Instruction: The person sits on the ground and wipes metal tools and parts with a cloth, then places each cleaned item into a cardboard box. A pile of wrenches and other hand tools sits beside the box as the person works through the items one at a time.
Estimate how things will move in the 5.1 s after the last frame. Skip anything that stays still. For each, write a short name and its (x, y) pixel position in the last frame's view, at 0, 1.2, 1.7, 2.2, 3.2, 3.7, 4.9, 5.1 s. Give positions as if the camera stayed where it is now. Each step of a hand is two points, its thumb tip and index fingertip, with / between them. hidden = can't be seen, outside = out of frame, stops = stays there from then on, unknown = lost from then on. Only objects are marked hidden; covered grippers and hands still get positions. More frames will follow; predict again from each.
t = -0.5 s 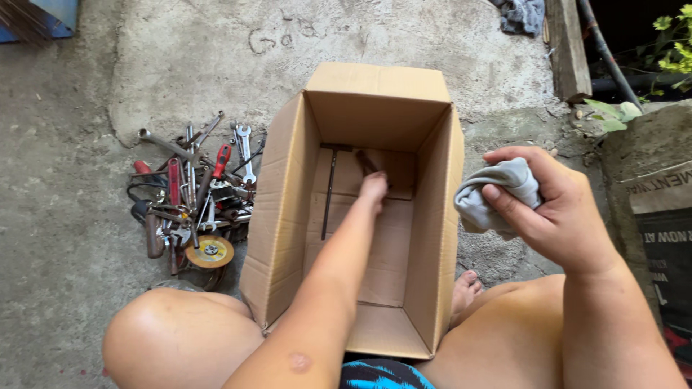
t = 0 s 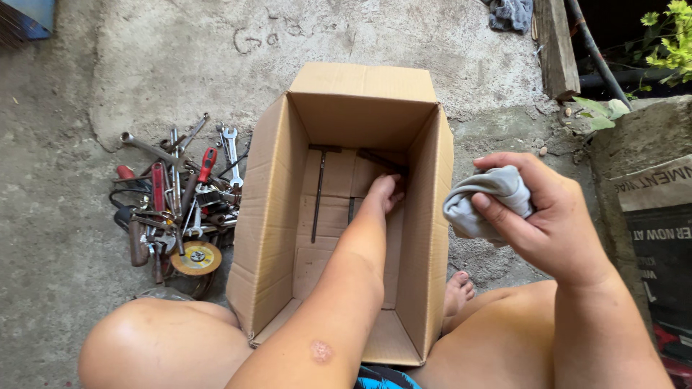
light grey wiping cloth: (486, 202) (475, 207) (447, 219) (465, 202) (379, 281) (368, 345) (407, 283) (411, 258)
round pleated filter with metal caps: hidden hidden hidden (195, 166) (333, 290) (331, 336) (359, 324) (353, 312)
short dark rusty metal tool: (383, 162) (366, 172) (366, 172) (366, 172) hidden hidden hidden hidden
left hand: (399, 175)/(393, 170) (303, 133)/(312, 135) (207, 193)/(206, 186) (205, 167)/(193, 169) (334, 321)/(334, 282) (329, 359)/(318, 328) outside/(311, 378) outside/(304, 369)
right hand: (476, 198)/(481, 167) (480, 191)/(508, 180) (450, 207)/(462, 185) (494, 164)/(481, 168) (388, 269)/(383, 259) (353, 324)/(353, 300) (419, 245)/(386, 227) (445, 223)/(410, 204)

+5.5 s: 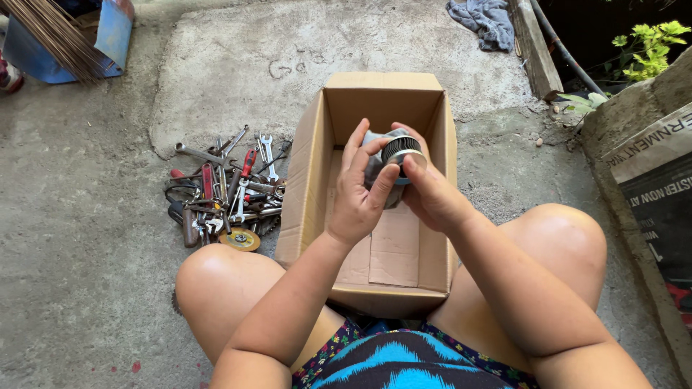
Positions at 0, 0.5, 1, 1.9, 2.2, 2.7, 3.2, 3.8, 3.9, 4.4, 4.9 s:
light grey wiping cloth: (378, 160) (374, 175) (345, 132) (373, 149) (377, 151) (391, 208) (401, 155) (366, 144) (390, 159) (350, 145) (392, 163)
round pleated filter with metal caps: (403, 155) (382, 144) (384, 145) (400, 145) (400, 145) (406, 131) (400, 140) (395, 150) (395, 151) (399, 153) (412, 144)
left hand: (396, 169)/(388, 140) (372, 152)/(362, 135) (386, 162)/(375, 137) (390, 163)/(384, 144) (382, 165)/(388, 143) (399, 179)/(403, 167) (416, 171)/(402, 136) (370, 152)/(361, 133) (405, 173)/(391, 151) (361, 141)/(357, 132) (403, 179)/(406, 145)
right hand: (416, 154)/(396, 127) (391, 158)/(403, 122) (403, 154)/(391, 143) (402, 157)/(395, 135) (401, 159)/(398, 133) (415, 141)/(415, 115) (403, 163)/(393, 155) (405, 151)/(396, 143) (404, 153)/(395, 145) (408, 155)/(405, 139) (422, 147)/(416, 140)

